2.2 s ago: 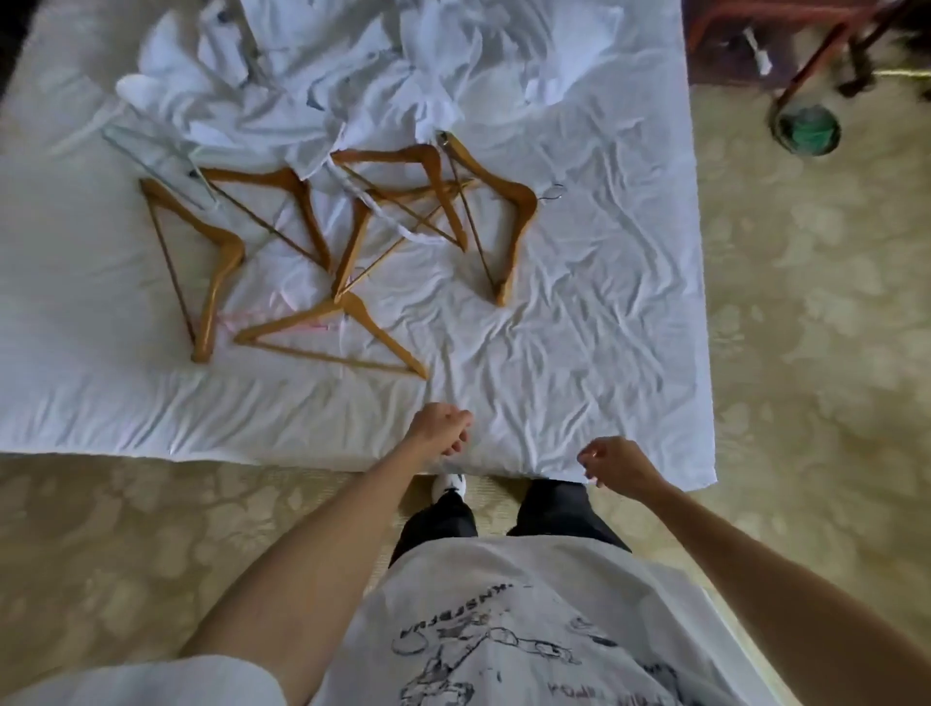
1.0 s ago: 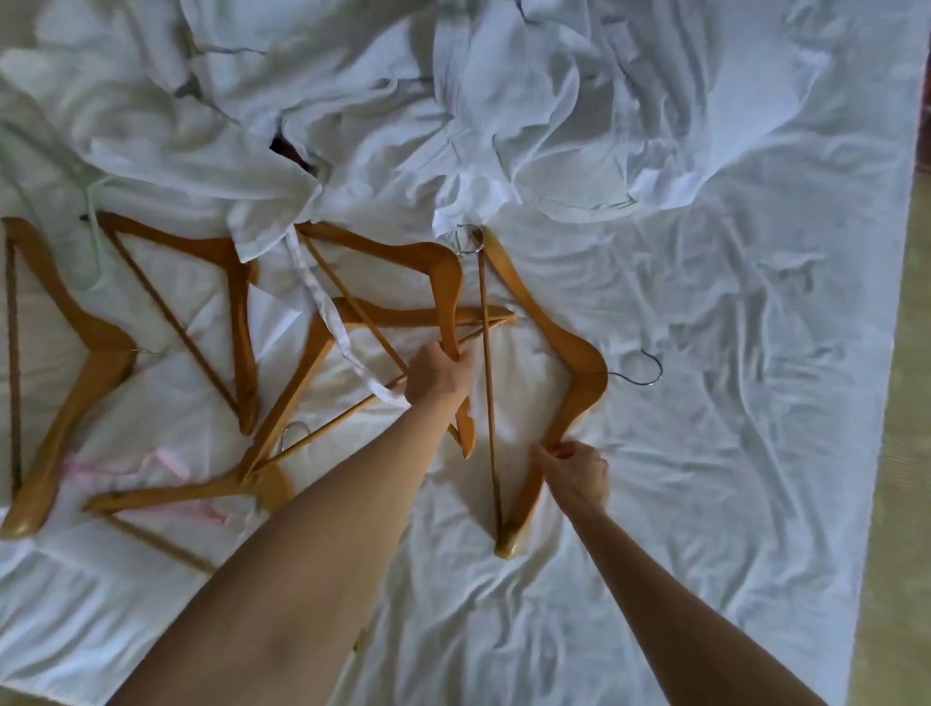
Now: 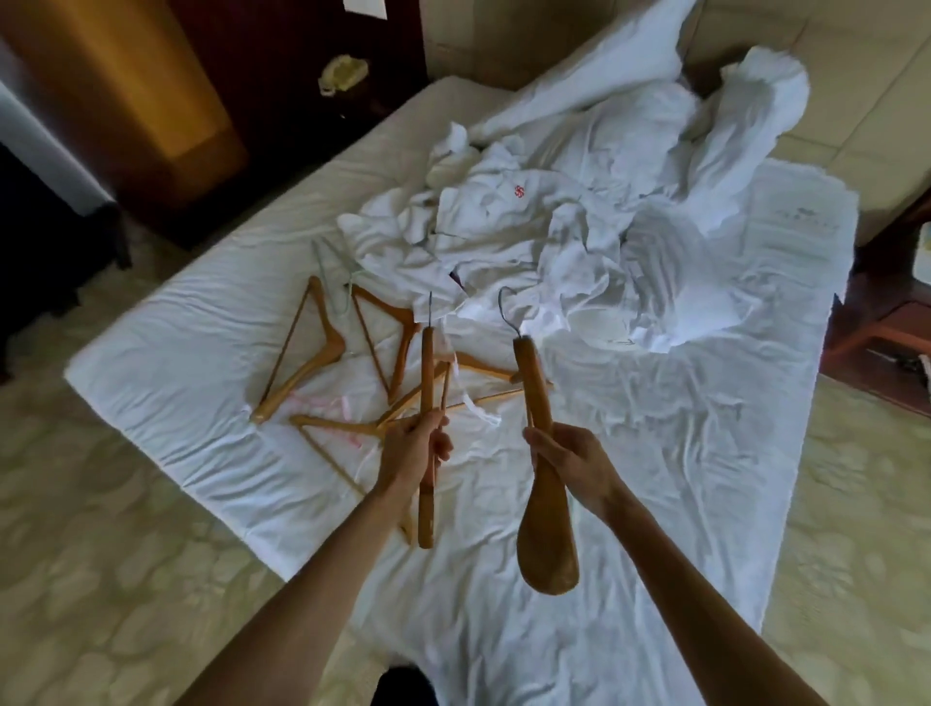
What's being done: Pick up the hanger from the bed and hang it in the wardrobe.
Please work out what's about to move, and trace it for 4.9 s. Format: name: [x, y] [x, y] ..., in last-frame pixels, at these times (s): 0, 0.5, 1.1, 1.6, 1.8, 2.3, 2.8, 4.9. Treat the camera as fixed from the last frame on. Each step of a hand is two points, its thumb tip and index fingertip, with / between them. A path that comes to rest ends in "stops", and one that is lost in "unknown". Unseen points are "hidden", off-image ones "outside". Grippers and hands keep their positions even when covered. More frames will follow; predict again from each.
slim wooden hanger: [428, 361] [39, 496] outside outside outside outside outside outside
wide-shouldered wooden hanger: [532, 381] [116, 453] outside outside outside outside outside hidden
left hand: [438, 411]/[449, 429] [89, 548]/[114, 562] outside outside outside outside outside outside
right hand: [524, 427]/[540, 464] [146, 524]/[189, 547] outside outside outside outside outside unknown

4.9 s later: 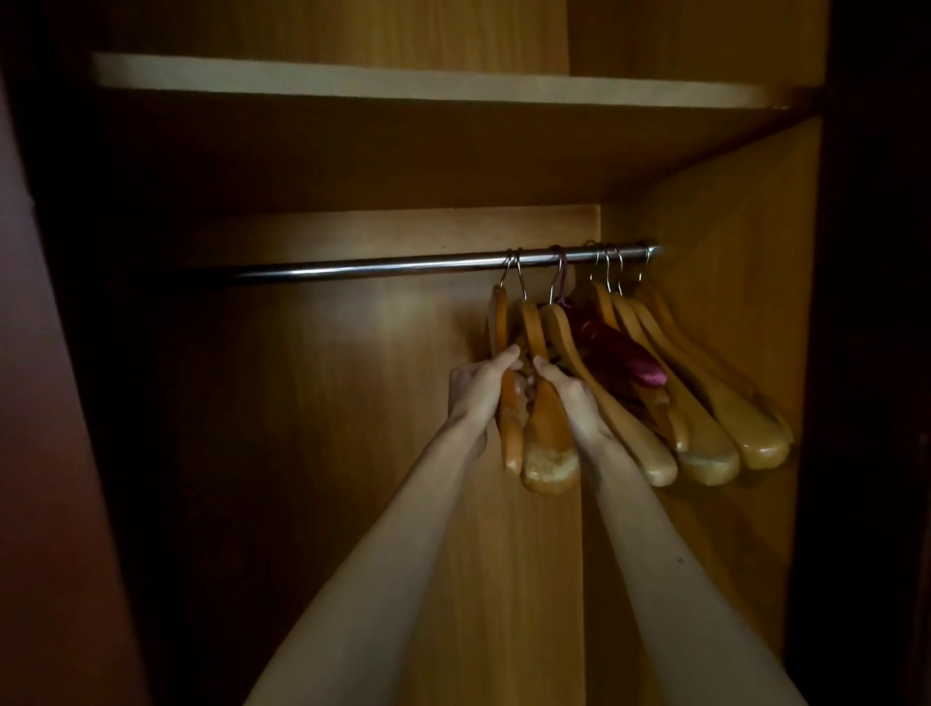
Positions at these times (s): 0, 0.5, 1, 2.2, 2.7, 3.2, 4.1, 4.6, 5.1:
slim wooden hanger: [500, 320] [509, 341] hidden hidden hidden hidden hidden hidden hidden
left hand: [514, 349]/[526, 365] [488, 446]/[494, 452] outside unknown

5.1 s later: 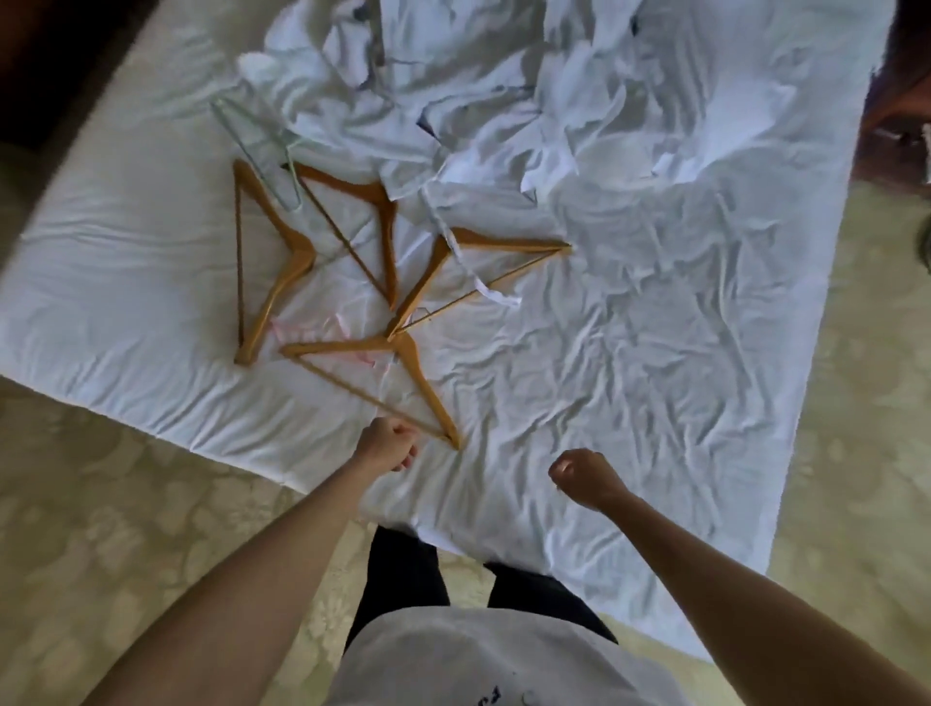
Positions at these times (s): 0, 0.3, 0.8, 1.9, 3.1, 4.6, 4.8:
slim light wooden hanger: [400, 344] [400, 344] [403, 343] [353, 361] outside hidden hidden
slim wooden hanger: [447, 242] [447, 242] [446, 242] [485, 302] outside hidden hidden
left hand: [410, 438]/[417, 444] [409, 396]/[418, 403] [402, 350]/[394, 358] [388, 396]/[392, 413] outside outside unknown
right hand: [562, 476]/[556, 486] [522, 370]/[519, 378] [410, 272]/[432, 286] [478, 347]/[487, 368] outside outside unknown

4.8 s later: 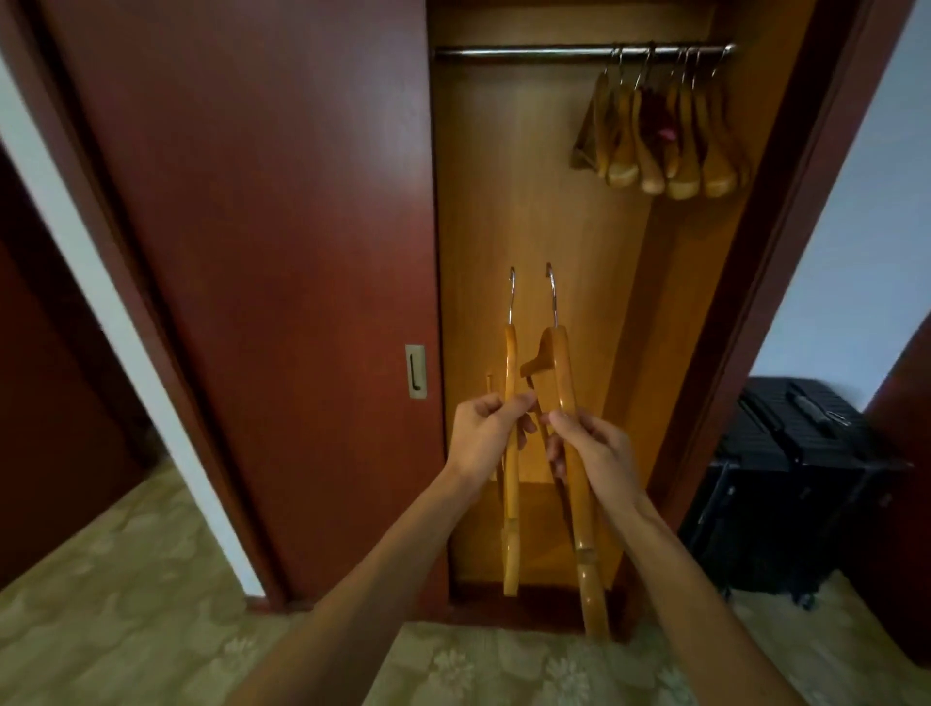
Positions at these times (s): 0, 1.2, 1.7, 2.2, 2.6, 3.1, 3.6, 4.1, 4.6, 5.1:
slim light wooden hanger: [511, 361] [546, 92] [575, 97] [572, 113] [572, 113] hidden hidden hidden hidden hidden
slim wooden hanger: [560, 358] [566, 94] [590, 97] [586, 114] [586, 114] hidden hidden hidden hidden hidden
left hand: [531, 395]/[538, 418] [554, 104]/[555, 120] [581, 110]/[577, 126] [549, 146]/[556, 149] [592, 327]/[596, 330] [629, 501]/[626, 505] [553, 673]/[544, 667] outside outside unknown
right hand: [553, 414]/[540, 429] [556, 112]/[546, 123] [578, 115]/[567, 120] [575, 163]/[571, 162] [599, 322]/[597, 325] [634, 510]/[629, 515] outside outside unknown

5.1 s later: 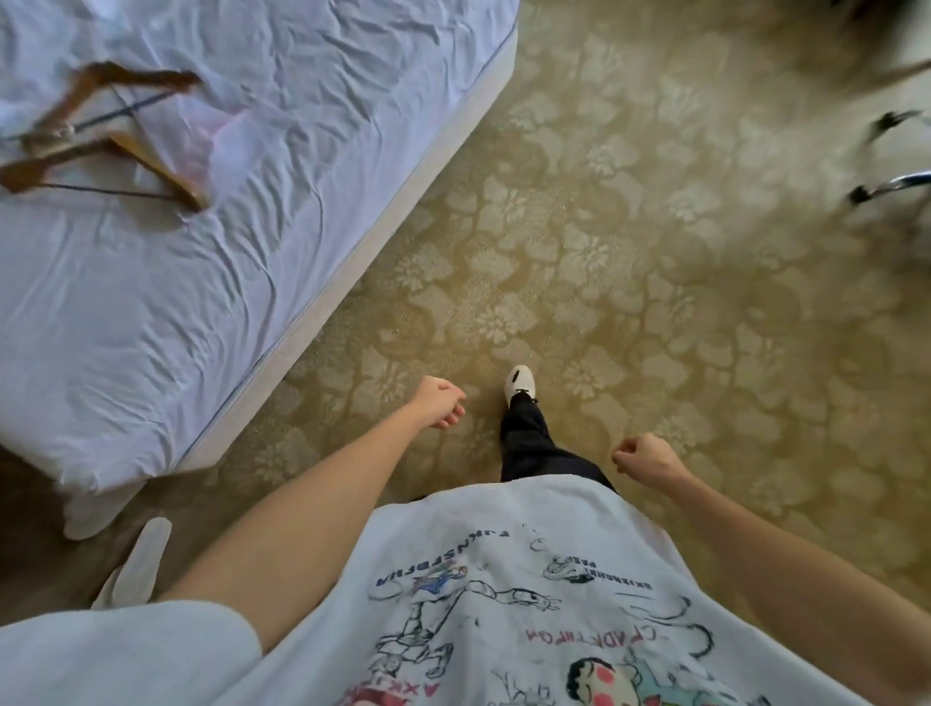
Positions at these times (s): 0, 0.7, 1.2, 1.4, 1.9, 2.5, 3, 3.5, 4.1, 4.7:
wide-shouldered wooden hanger: [121, 143] [121, 143] [121, 143] [121, 143] [121, 143] [119, 145] [139, 165] [187, 145] [192, 137] [157, 160]
slim dark wooden hanger: [99, 74] [99, 74] [99, 74] [99, 74] [99, 74] [95, 72] [112, 86] [194, 56] [204, 50] [188, 52]
left hand: [461, 396]/[463, 404] [411, 184]/[418, 190] [361, 21]/[370, 29] [350, 5]/[358, 11] outside/[276, 3] [147, 126]/[128, 143] [147, 156]/[149, 167] [198, 124]/[206, 134] [204, 112]/[216, 127] [170, 140]/[179, 148]
right hand: [620, 459]/[622, 471] [481, 101]/[479, 114] outside outside outside [162, 61]/[162, 66] [162, 83]/[160, 79] [244, 65]/[246, 62] [223, 44]/[224, 42] [208, 58]/[212, 61]

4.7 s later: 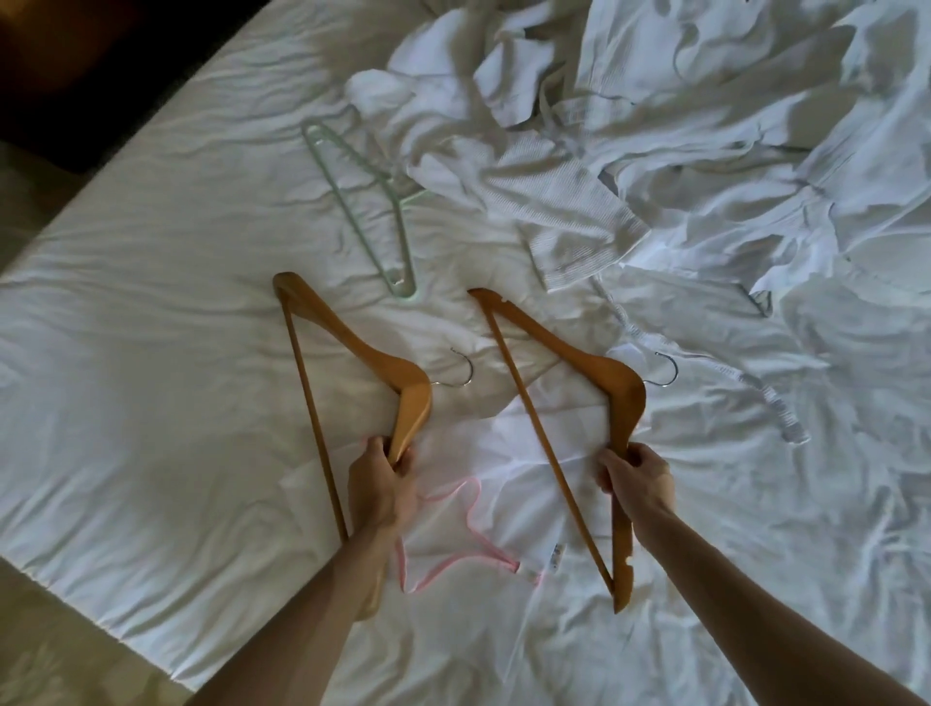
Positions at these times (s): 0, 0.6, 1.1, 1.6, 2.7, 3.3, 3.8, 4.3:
wide-shouldered wooden hanger: [415, 389] [413, 367] [473, 437] outside hidden hidden hidden hidden
slim dark wooden hanger: [626, 389] [630, 366] [867, 380] outside hidden hidden hidden hidden
left hand: [414, 440]/[405, 454] [426, 431]/[406, 452] [604, 620]/[603, 683] unknown
right hand: [605, 455]/[603, 460] [598, 464]/[595, 484] outside unknown

